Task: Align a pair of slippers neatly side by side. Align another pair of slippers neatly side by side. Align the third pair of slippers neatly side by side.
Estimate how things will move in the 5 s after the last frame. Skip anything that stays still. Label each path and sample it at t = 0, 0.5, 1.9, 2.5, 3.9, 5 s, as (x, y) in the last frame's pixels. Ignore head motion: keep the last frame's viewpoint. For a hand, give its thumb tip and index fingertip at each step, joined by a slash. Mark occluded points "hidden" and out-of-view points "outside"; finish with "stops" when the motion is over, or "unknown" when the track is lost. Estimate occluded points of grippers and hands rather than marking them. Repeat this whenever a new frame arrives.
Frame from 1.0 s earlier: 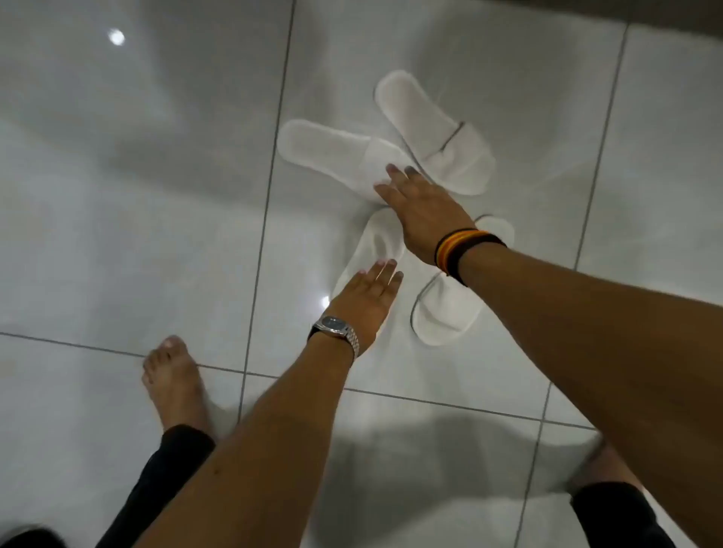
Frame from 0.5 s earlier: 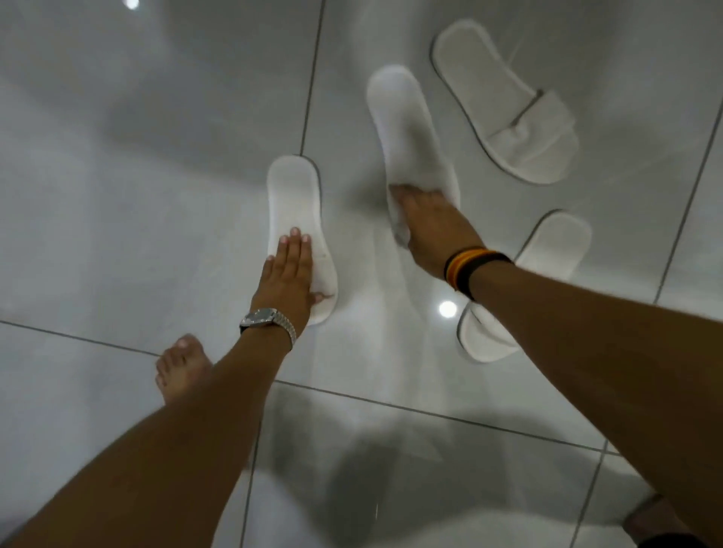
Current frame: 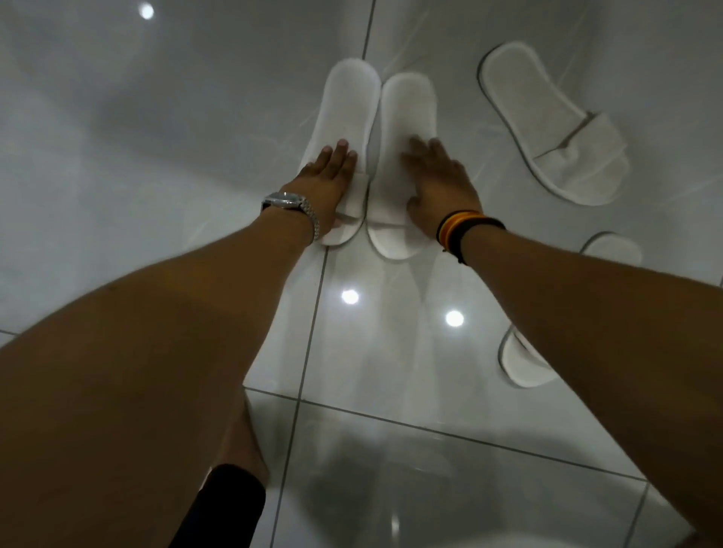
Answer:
white slipper: (339, 149) (348, 158) (348, 158) (348, 158) (270, 155) hidden
white slipper: (403, 165) (429, 167) (451, 179) (451, 179) (332, 168) hidden
off-white slipper with creased strap: (551, 127) (559, 118) (706, 156) outside (691, 241) outside
off-white slipper: (565, 311) (565, 311) (565, 311) (606, 205) (652, 214) outside
left hand: (341, 218)/(348, 149) (435, 255)/(470, 196) (599, 259)/(641, 219) (574, 269)/(586, 216) (246, 217)/(256, 160) (721, 290)/outside
right hand: (422, 196)/(409, 151) (533, 173)/(519, 126) (618, 344)/(643, 302) (666, 263)/(689, 213) (345, 237)/(342, 191) outside

